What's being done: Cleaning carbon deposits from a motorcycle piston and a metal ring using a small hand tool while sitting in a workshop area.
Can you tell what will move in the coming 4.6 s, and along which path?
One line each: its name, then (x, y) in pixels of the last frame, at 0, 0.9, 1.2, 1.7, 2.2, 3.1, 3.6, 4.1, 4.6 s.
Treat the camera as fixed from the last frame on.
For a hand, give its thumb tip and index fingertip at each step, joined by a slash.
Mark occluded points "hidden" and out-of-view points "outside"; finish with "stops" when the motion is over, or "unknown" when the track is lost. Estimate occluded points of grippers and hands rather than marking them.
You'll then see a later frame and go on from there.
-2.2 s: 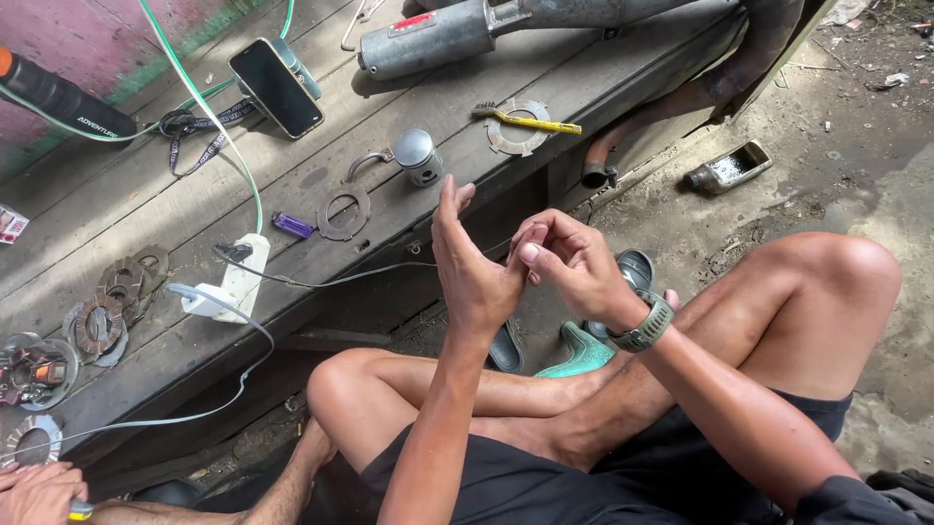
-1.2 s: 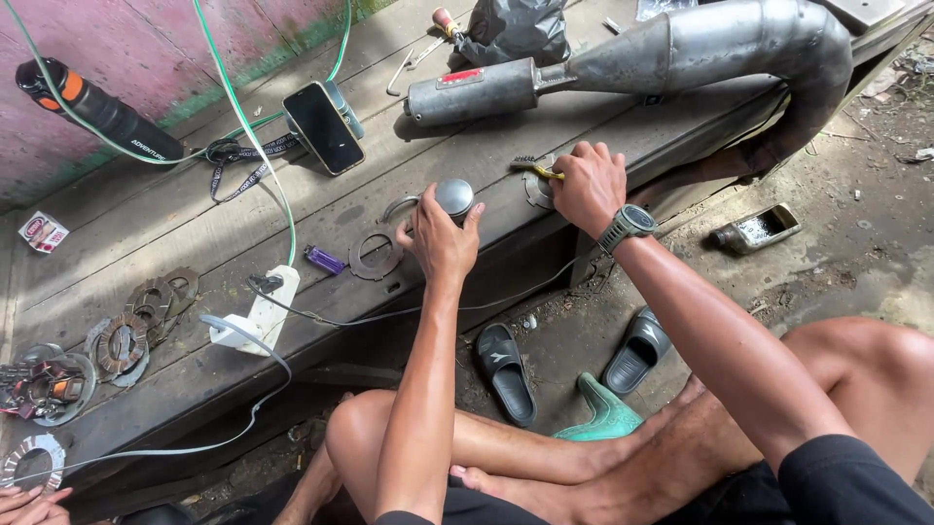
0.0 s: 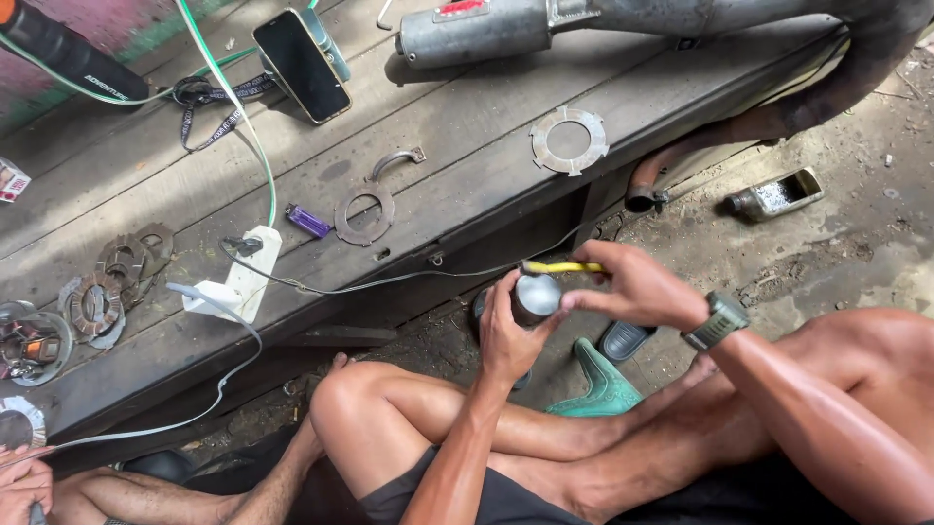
silver metal piston: (536, 298) (589, 257) (596, 249) (600, 243) (611, 236) (658, 215) (654, 215) (578, 280) (540, 295)
yellow-handled wire brush: (563, 267) (617, 222) (631, 212) (637, 209) (656, 201) (725, 183) (715, 178) (591, 248) (574, 276)
black smartphone: (302, 66) (321, 66) (310, 71) (259, 104) (477, 82) (558, 40) (569, 48) (548, 88) (548, 88)
left hand: (574, 313)/(523, 271) (369, 86)/(302, 96) (353, 93)/(289, 93) (325, 127)/(239, 122) (516, 114)/(458, 99) (586, 71)/(528, 55) (585, 96)/(509, 59) (587, 344)/(555, 250) (573, 318)/(532, 272)
right hand: (565, 305)/(576, 268) (592, 288)/(608, 239) (599, 275)/(617, 230) (599, 264)/(621, 222) (615, 254)/(639, 213) (663, 237)/(684, 197) (658, 230)/(680, 195) (574, 310)/(585, 258) (591, 280)/(595, 270)

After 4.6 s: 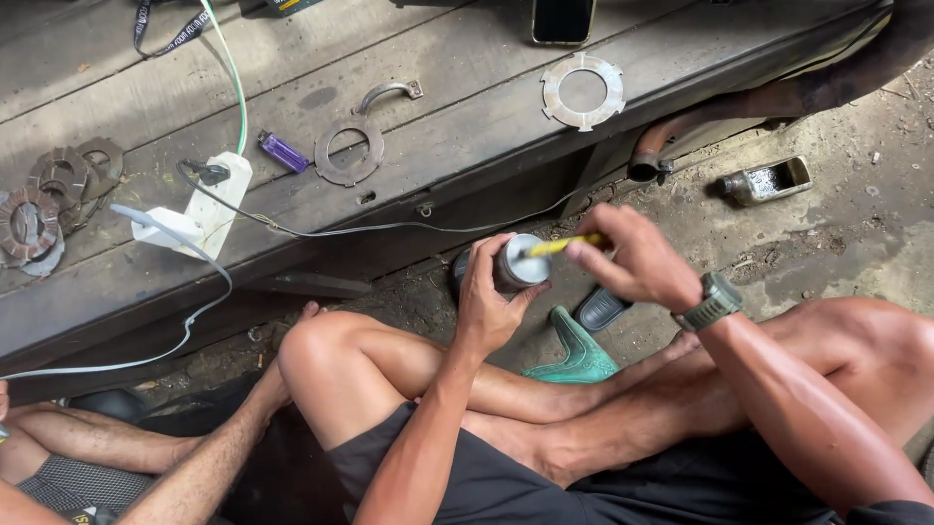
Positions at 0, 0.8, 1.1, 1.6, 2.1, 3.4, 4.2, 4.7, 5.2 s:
silver metal piston: (522, 262) (530, 268) (531, 270) (532, 275) (532, 274) (527, 274) (528, 276) (528, 278) (537, 283)
yellow-handled wire brush: (560, 245) (565, 264) (564, 268) (574, 258) (574, 257) (572, 266) (575, 277) (586, 255) (576, 283)
left hand: (553, 288)/(515, 237) (556, 295)/(519, 246) (557, 296)/(523, 249) (559, 299)/(523, 253) (557, 300)/(524, 253) (560, 301)/(522, 254) (561, 304)/(523, 254) (562, 308)/(522, 257) (570, 311)/(532, 261)
right hand: (575, 250)/(579, 239) (572, 250)/(587, 254) (568, 256)/(584, 258) (582, 243)/(601, 247) (589, 243)/(604, 242) (582, 248)/(600, 249) (584, 260)/(602, 258) (599, 244)/(619, 239) (582, 270)/(595, 267)

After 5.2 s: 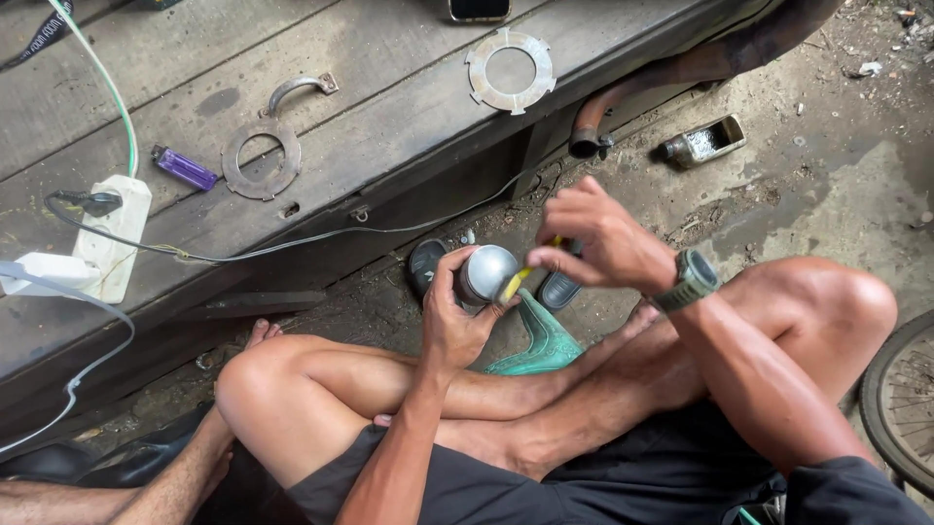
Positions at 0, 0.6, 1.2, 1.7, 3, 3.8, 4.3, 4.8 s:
yellow-handled wire brush: (525, 271) (530, 271) (533, 263) (540, 230) (527, 247) (532, 232) (527, 261) (537, 230)
right hand: (530, 257)/(542, 251) (530, 257)/(546, 250) (535, 251)/(548, 243) (546, 217)/(562, 210) (526, 232)/(544, 228) (537, 218)/(553, 209) (525, 247)/(540, 239) (540, 217)/(558, 210)

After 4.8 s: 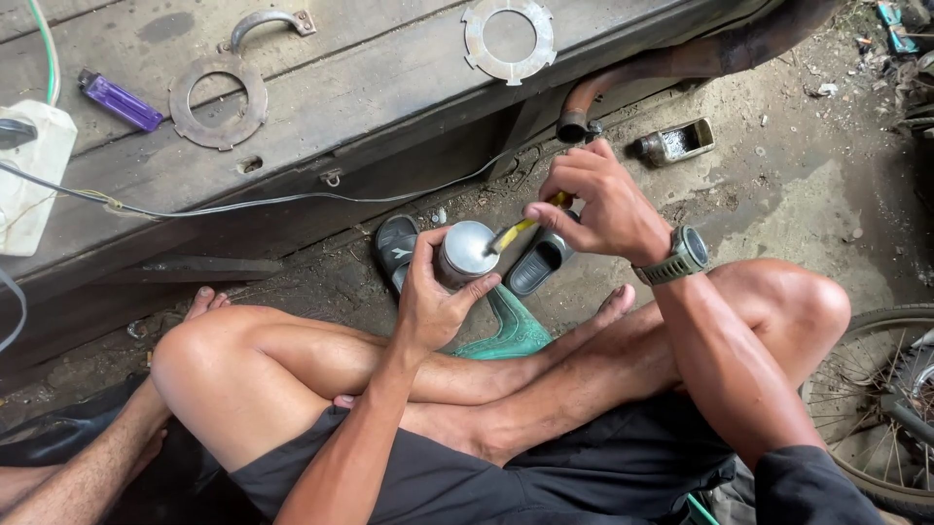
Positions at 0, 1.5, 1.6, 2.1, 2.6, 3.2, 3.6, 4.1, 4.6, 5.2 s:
yellow-handled wire brush: (522, 225) (512, 256) (514, 250) (521, 233) (514, 246) (506, 255) (510, 250) (522, 222) (511, 249) (517, 243)
right hand: (528, 211)/(544, 206) (513, 242)/(527, 234) (516, 230)/(531, 224) (522, 218)/(540, 213) (514, 228)/(531, 223) (508, 244)/(521, 235) (511, 232)/(525, 227) (526, 207)/(543, 205) (513, 234)/(529, 228) (520, 230)/(536, 223)

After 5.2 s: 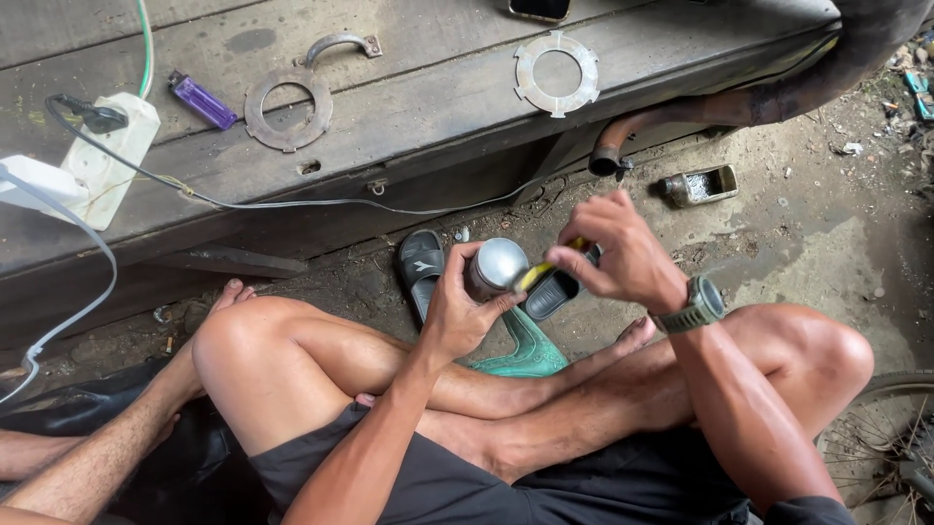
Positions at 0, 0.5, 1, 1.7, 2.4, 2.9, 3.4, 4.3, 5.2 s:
yellow-handled wire brush: (543, 267) (547, 251) (546, 263) (539, 274) (538, 277) (548, 247) (535, 274) (548, 245) (529, 285)
right hand: (548, 255)/(562, 250) (555, 235)/(571, 233) (551, 251)/(565, 246) (541, 262)/(554, 258) (539, 268)/(552, 262) (557, 233)/(572, 231) (540, 262)/(557, 256) (556, 234)/(574, 229) (531, 275)/(551, 267)

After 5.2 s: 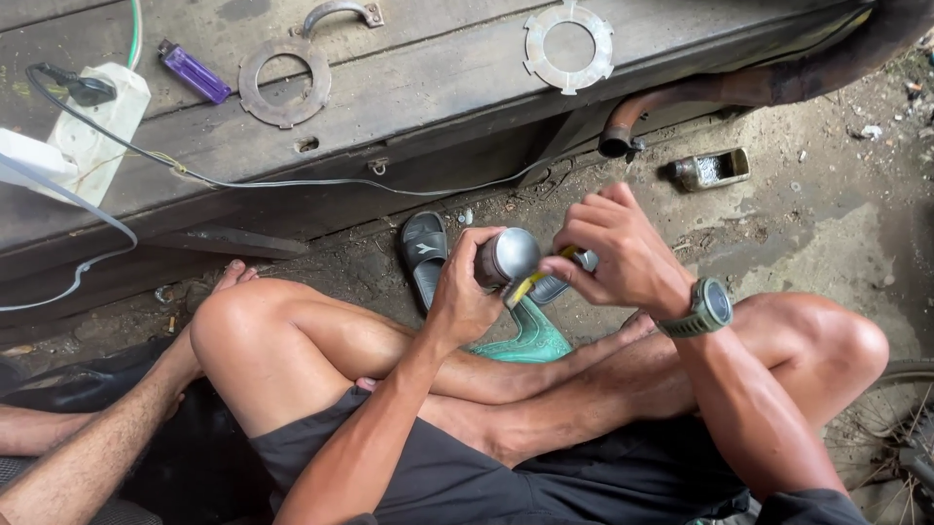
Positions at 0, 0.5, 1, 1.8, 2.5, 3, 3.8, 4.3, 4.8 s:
yellow-handled wire brush: (537, 273) (560, 235) (537, 268) (553, 247) (549, 242) (543, 257) (545, 264) (563, 225) (537, 265)
right hand: (539, 262)/(560, 254) (568, 224)/(589, 219) (543, 258)/(560, 252) (558, 234)/(580, 228) (556, 228)/(578, 221) (550, 240)/(572, 237) (552, 248)/(569, 241) (569, 214)/(586, 210) (546, 252)/(559, 244)

